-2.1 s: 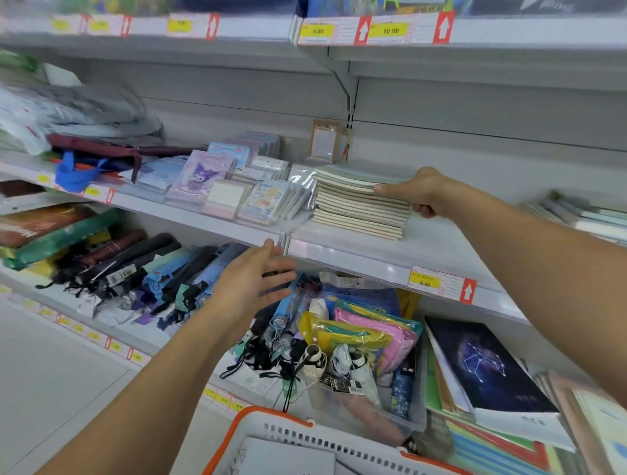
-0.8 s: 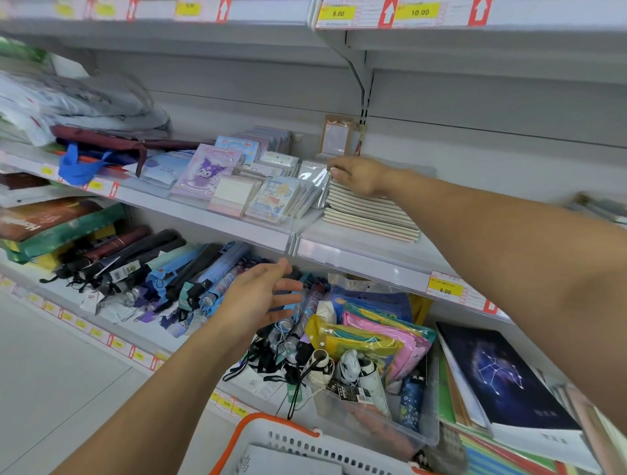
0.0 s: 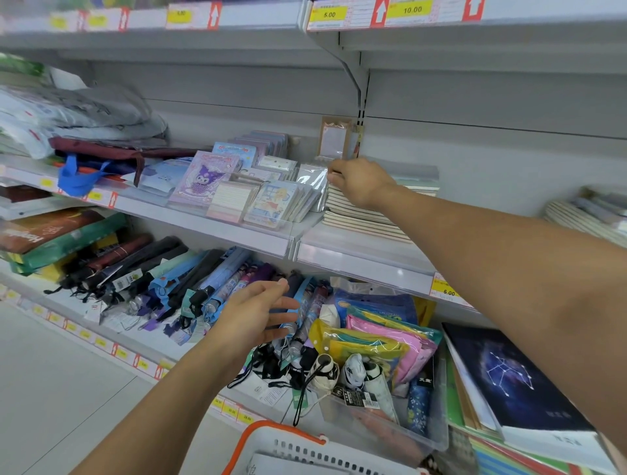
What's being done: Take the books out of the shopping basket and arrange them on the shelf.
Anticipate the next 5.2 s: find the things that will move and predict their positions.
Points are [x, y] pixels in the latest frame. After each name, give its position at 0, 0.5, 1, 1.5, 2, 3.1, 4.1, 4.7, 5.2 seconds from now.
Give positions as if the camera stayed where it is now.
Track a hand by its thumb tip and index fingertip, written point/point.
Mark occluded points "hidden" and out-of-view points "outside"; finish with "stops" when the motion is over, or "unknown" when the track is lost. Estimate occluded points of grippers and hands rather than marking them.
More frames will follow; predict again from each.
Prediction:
grey-green notebook: [394, 174] [384, 173] [382, 174] [380, 184] [380, 184] [380, 184] [380, 184] hidden hidden
white notebook with beige floral print: [284, 467] [284, 467] [284, 467] [284, 467] outside [261, 469] [273, 451] [277, 345] [314, 442]
pale pink notebook: outside outside outside outside outside outside outside [304, 460] outside
left hand: [284, 281]/[290, 288] [292, 283]/[295, 289] [292, 297]/[296, 304] [283, 317]/[283, 329] [287, 436]/[272, 434] [276, 407]/[252, 374] [324, 352]/[319, 381] [237, 437]/[277, 400] [249, 467]/[252, 447]
right hand: [332, 171]/[332, 175] [376, 183]/[405, 187] [378, 179]/[417, 194] [408, 186]/[437, 179] outside outside [307, 331]/[320, 360] [348, 419]/[345, 391] outside/[353, 451]

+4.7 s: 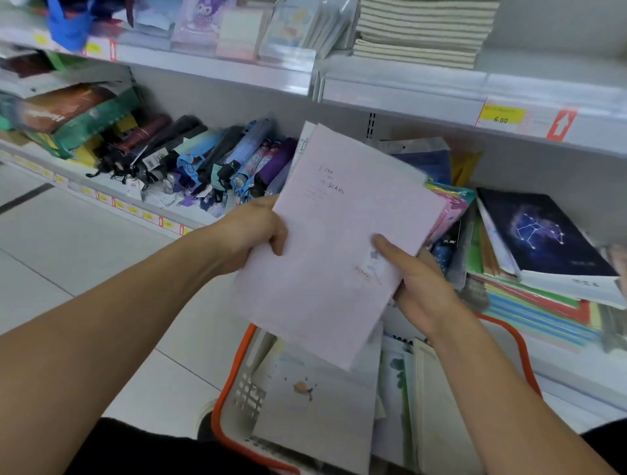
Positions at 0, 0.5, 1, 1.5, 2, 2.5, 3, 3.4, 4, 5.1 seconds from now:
white notebook with beige floral print: [304, 140] [343, 249] hidden hidden hidden hidden hidden hidden hidden hidden
pale pink notebook: [335, 245] [339, 308] [355, 263] outside outside outside outside hidden hidden hidden
white notebook with small orange drawing: [318, 397] [318, 397] [318, 397] hidden hidden hidden hidden [323, 381] [349, 305] outside
left hand: [273, 253]/[307, 227] [287, 282]/[288, 272] [306, 232]/[315, 219] [354, 85]/[337, 122] [317, 28]/[325, 40] [327, 69]/[337, 74] [329, 89]/[341, 100] [311, 247]/[295, 251] [316, 263]/[282, 237] [325, 26]/[327, 25]
right hand: [375, 241]/[372, 227] [368, 301]/[377, 276] [366, 285]/[374, 266] [467, 58]/[462, 35] outside outside outside [353, 312]/[379, 326] [387, 268]/[381, 252] outside

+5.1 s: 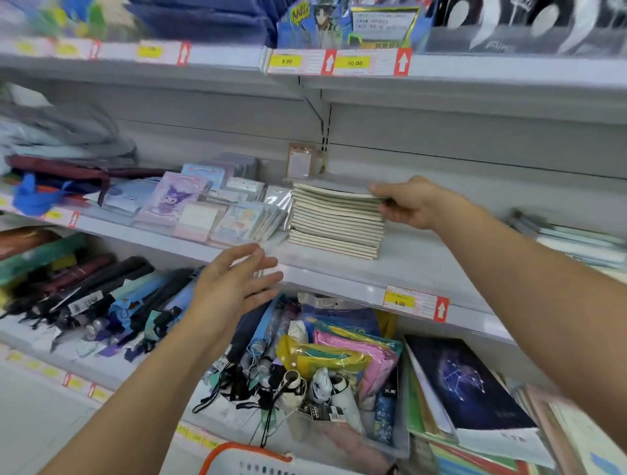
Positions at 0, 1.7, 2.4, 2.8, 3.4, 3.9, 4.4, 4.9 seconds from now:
white notebook with small orange drawing: [338, 186] hidden hidden hidden [350, 194] stops
green booklet with blue and purple figures: hidden outside [213, 459] [211, 430] hidden hidden hidden hidden
blue booklet with three bunnies: hidden outside outside outside [276, 363] [321, 246] [348, 176] [339, 179]
left hand: [260, 251]/[263, 246] [249, 473]/[236, 469] [223, 412]/[208, 416] [217, 403]/[213, 385] [272, 350]/[281, 325] [273, 261]/[286, 266] [261, 210]/[276, 217] [254, 224]/[272, 235]
right hand: [369, 189]/[380, 193] outside outside [341, 432]/[350, 438] [335, 282]/[341, 277] [342, 253]/[340, 248] [372, 175]/[370, 178] [350, 185]/[379, 190]

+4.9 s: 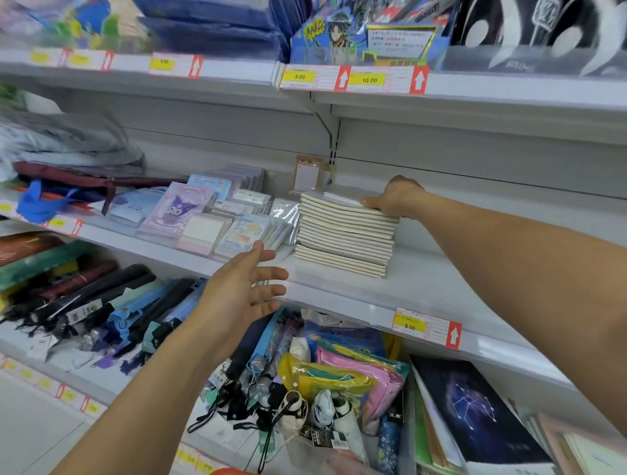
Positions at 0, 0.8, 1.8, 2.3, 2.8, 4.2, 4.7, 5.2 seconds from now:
yellow booklet with two koalas: outside outside outside outside outside [348, 244] [360, 193] [353, 192]
left hand: [261, 242]/[279, 252] outside [222, 423]/[206, 420] [216, 422]/[199, 426] [196, 405]/[184, 403] [306, 266]/[314, 244] [291, 252]/[287, 241] [289, 284]/[292, 282]
right hand: [359, 200]/[389, 206] outside outside outside outside [372, 284]/[368, 256] [384, 200]/[387, 202] [369, 199]/[389, 211]

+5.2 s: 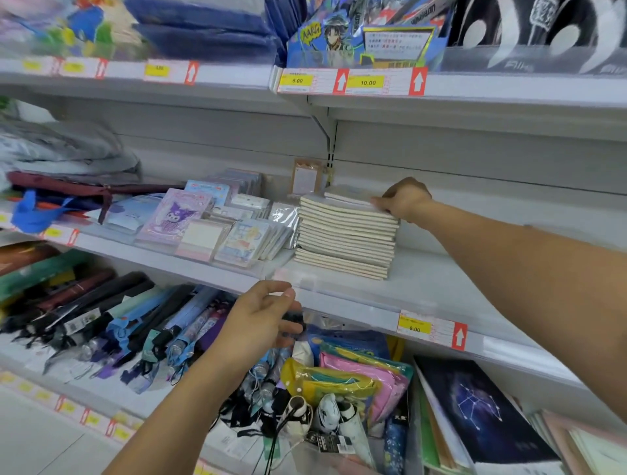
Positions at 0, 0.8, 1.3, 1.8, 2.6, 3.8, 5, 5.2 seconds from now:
green booklet with guitar-playing bear: hidden outside outside [207, 466] outside hidden hidden hidden
blue booklet with three bunnies: outside outside outside outside [291, 391] [355, 195] hidden hidden
left hand: [292, 289]/[295, 287] outside [249, 450]/[230, 441] [220, 431]/[210, 428] [277, 369]/[287, 378] [277, 259]/[293, 259] outside outside
right hand: [369, 200]/[389, 212] outside outside outside [328, 391]/[332, 352] [370, 197]/[400, 203] outside outside

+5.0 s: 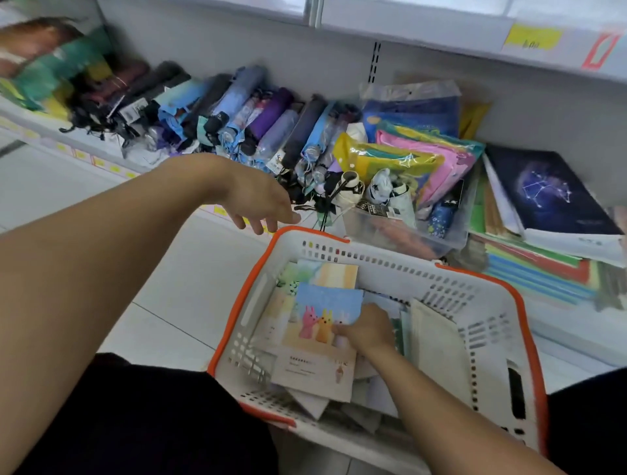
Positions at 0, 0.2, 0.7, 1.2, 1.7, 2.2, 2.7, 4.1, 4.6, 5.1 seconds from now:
blue booklet with three bunnies: [318, 341] [343, 308] [281, 182] [282, 189] [278, 134] hidden hidden hidden hidden hidden
yellow booklet with two koalas: [328, 277] [328, 277] [318, 309] [334, 317] [357, 163] [404, 16] outside hidden hidden hidden
green booklet with two pink mice: [276, 309] [276, 309] [276, 309] [276, 309] [276, 309] [276, 309] [276, 309] [276, 309] [310, 312] [355, 301]
left hand: [301, 217]/[291, 223] [307, 222]/[285, 226] [285, 193]/[276, 180] [286, 197]/[278, 187] [309, 137]/[311, 155] [360, 60]/[373, 71] outside [333, 119]/[324, 143] [303, 211]/[290, 218] [309, 218]/[288, 221]
right hand: [330, 330]/[344, 328] [363, 294]/[362, 280] [317, 311]/[340, 310] [353, 328]/[360, 318] [395, 183]/[388, 181] [449, 58]/[459, 4] outside [351, 229]/[373, 256] [313, 321]/[348, 310] [385, 296]/[387, 296]

